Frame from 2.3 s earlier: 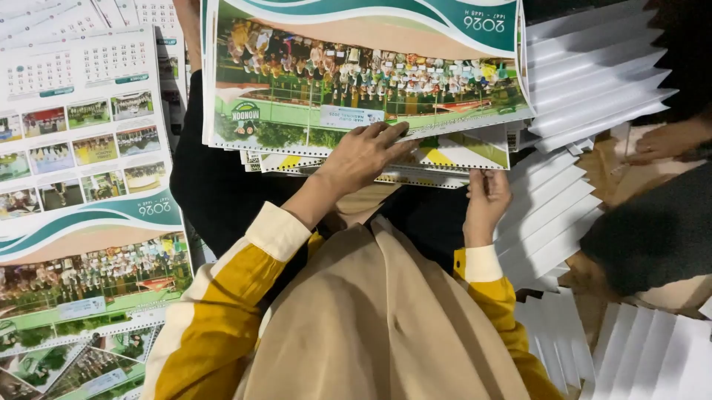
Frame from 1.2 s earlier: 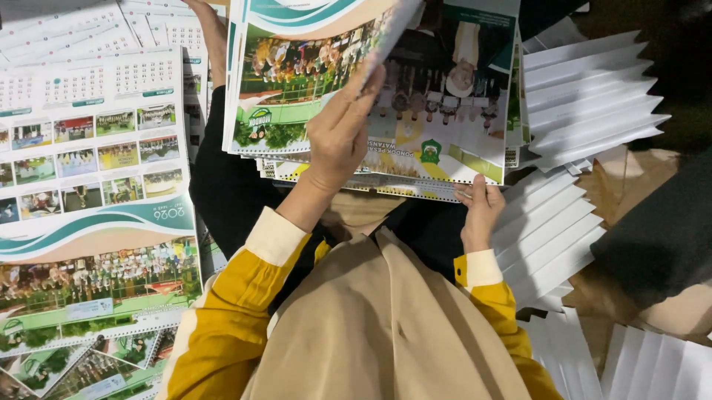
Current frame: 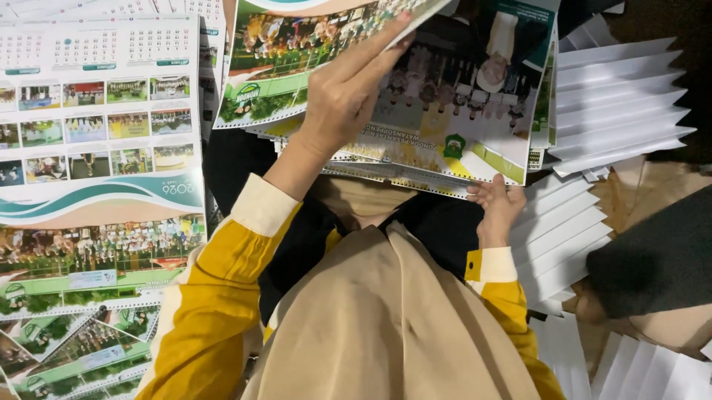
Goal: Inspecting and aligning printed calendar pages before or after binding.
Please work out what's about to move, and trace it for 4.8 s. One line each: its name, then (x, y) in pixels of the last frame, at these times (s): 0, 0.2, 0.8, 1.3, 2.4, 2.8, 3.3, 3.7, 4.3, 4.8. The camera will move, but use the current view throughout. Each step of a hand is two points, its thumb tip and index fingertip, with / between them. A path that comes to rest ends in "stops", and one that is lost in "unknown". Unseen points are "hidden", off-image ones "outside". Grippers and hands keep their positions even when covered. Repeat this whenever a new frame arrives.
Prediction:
set of printed 2026 calendar pages: (373, 50) (398, 41) (389, 43) (398, 35) (393, 10) (393, 5) (394, 9) (402, 8) (420, 44) (416, 54)
left hand: (384, 55)/(408, 42) (416, 114)/(433, 116) (431, 165)/(436, 154) (429, 185)/(432, 178) (422, 167)/(422, 163) (425, 159)/(422, 160) (422, 162)/(422, 155) (427, 155)/(431, 152) (434, 121)/(484, 122) (438, 172)/(440, 157)
right hand: (498, 174)/(496, 182) (524, 169)/(519, 169) (507, 176)/(502, 180) (491, 188)/(495, 188) (486, 170)/(493, 176) (482, 169)/(495, 178) (487, 166)/(488, 175) (496, 163)/(486, 181) (520, 191)/(521, 181) (534, 186)/(539, 178)

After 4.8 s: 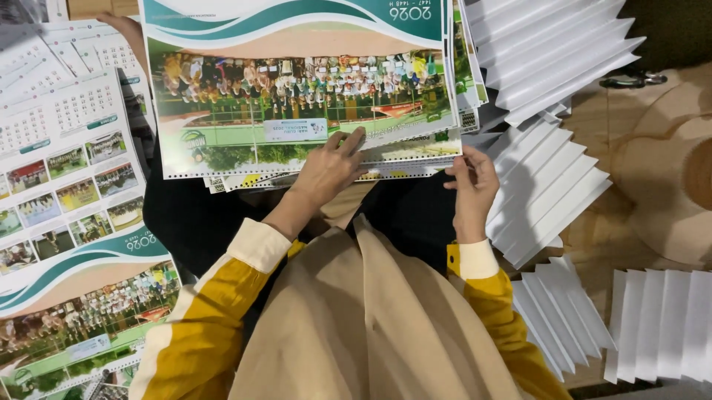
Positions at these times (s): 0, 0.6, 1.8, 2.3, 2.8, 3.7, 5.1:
set of printed 2026 calendar pages: (300, 61) (296, 62) (302, 58) (299, 60) (306, 59) (303, 60) (153, 51)
left hand: (365, 168)/(361, 153) (347, 127)/(345, 125) (376, 155)/(376, 127) (338, 87)/(349, 71) (369, 128)/(379, 119) (386, 152)/(390, 128) outside
right hand: (459, 156)/(463, 147) (456, 153)/(449, 146) (419, 137)/(428, 126) (424, 137)/(430, 138) (462, 125)/(427, 128) (459, 132)/(464, 118) (438, 145)/(441, 146)

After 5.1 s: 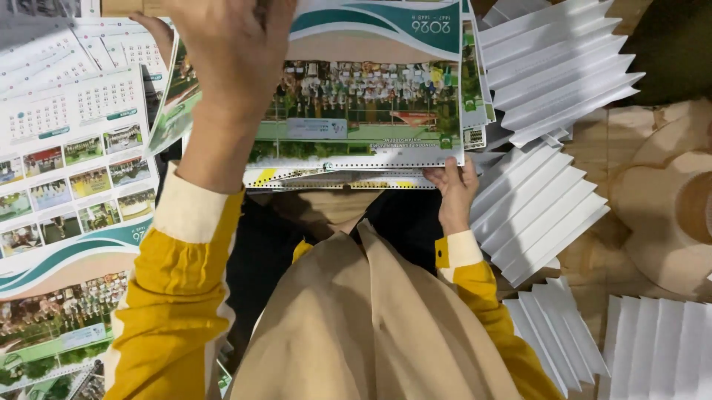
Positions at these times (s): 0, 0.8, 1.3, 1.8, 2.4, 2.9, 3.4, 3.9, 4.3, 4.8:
set of printed 2026 calendar pages: (217, 44) (355, 142) (346, 129) (339, 124) (350, 100) outside outside outside (311, 8) (314, 9)
left hand: outside/(305, 2) (425, 283)/(437, 280) (428, 297)/(435, 274) (220, 199)/(199, 187) (232, 153)/(226, 143) outside (148, 22)/(119, 6) unknown
right hand: (450, 158)/(453, 159) (473, 204)/(468, 189) (469, 190)/(467, 169) (456, 184)/(462, 168) (458, 151)/(473, 138) (537, 22)/(550, 10) (476, 62)/(482, 55) (451, 115)/(477, 97) (437, 131)/(463, 113) (428, 160)/(466, 117)

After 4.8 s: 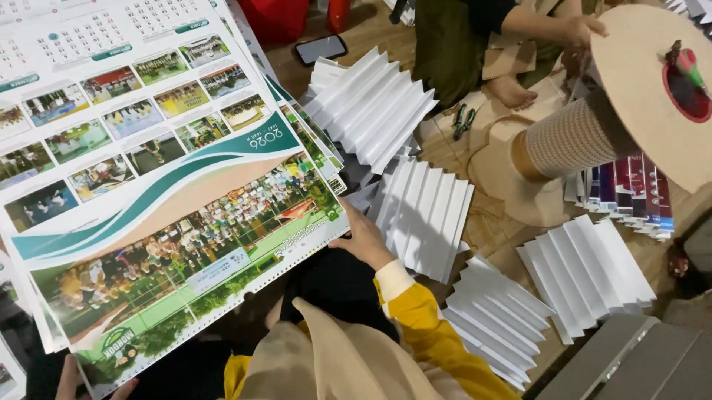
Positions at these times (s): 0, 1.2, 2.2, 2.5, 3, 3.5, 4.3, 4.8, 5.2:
set of printed 2026 calendar pages: (161, 183) (169, 190) (194, 209) (192, 208) (182, 215) (178, 214) (185, 215) (183, 223) (191, 217)
white pleated paper sheet: (423, 217) (423, 217) (423, 217) (423, 217) (423, 217) (431, 219) (530, 286) (516, 316) (516, 316)
left hand: (137, 374)/(78, 351) (107, 378)/(75, 366) (132, 385)/(75, 370) (134, 384)/(79, 368) (119, 385)/(54, 381) (102, 356)/(62, 366) (128, 336)/(107, 334) (130, 349)/(92, 346) (175, 327)/(139, 316)
right hand: (330, 246)/(340, 197) (350, 226)/(345, 204) (347, 225)/(350, 218) (348, 227)/(348, 216) (381, 215)/(376, 211) (436, 268)/(419, 279) (499, 345)/(503, 345) (414, 270)/(413, 262) (417, 279)/(414, 269)

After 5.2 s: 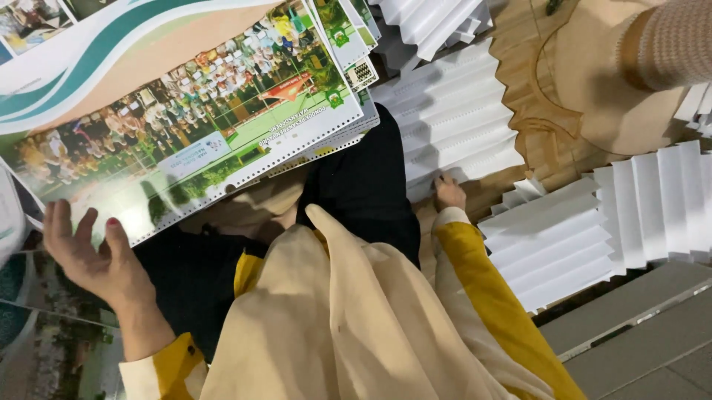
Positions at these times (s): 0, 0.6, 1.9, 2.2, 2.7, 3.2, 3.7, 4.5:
white wire binding coil: hidden (378, 169) (293, 168) (304, 159) (304, 154) (306, 151) (303, 149) (300, 151)
left hand: (111, 221)/(62, 205) (327, 219)/(327, 188) (261, 189)/(258, 184) (259, 178)/(255, 184) (263, 177)/(260, 180) (254, 178)/(256, 180) (252, 174)/(254, 180) (247, 176)/(251, 183)
right hand: (439, 191)/(438, 179) (439, 131)/(439, 108) (343, 149)/(341, 138) (341, 138)/(344, 127) (340, 132)/(344, 133) (336, 134)/(343, 132) (333, 128)/(343, 130) (330, 128)/(344, 131)

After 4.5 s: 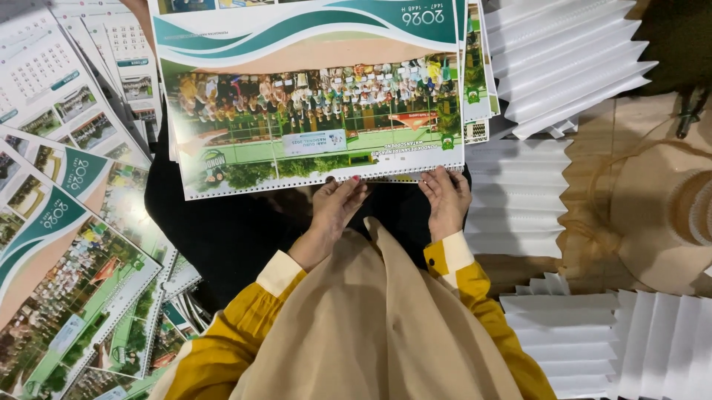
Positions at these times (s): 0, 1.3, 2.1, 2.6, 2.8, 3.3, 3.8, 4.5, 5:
set of printed 2026 calendar pages: (309, 72) (311, 72) (309, 72) (311, 73) (308, 74) (307, 77) (305, 82) (299, 51) (295, 51)
left hand: (357, 176)/(353, 183) (357, 176)/(349, 182) (357, 175)/(350, 185) (356, 173)/(348, 182) (358, 174)/(349, 180) (354, 181)/(342, 191) (359, 187)/(342, 198) (356, 180)/(340, 190) (352, 171)/(353, 182)
right hand: (440, 165)/(448, 172) (443, 165)/(451, 173) (426, 167)/(430, 172) (437, 165)/(436, 170) (437, 165)/(437, 171) (434, 175)/(436, 173) (434, 176)/(436, 173) (448, 178)/(448, 178) (449, 236)/(455, 235)

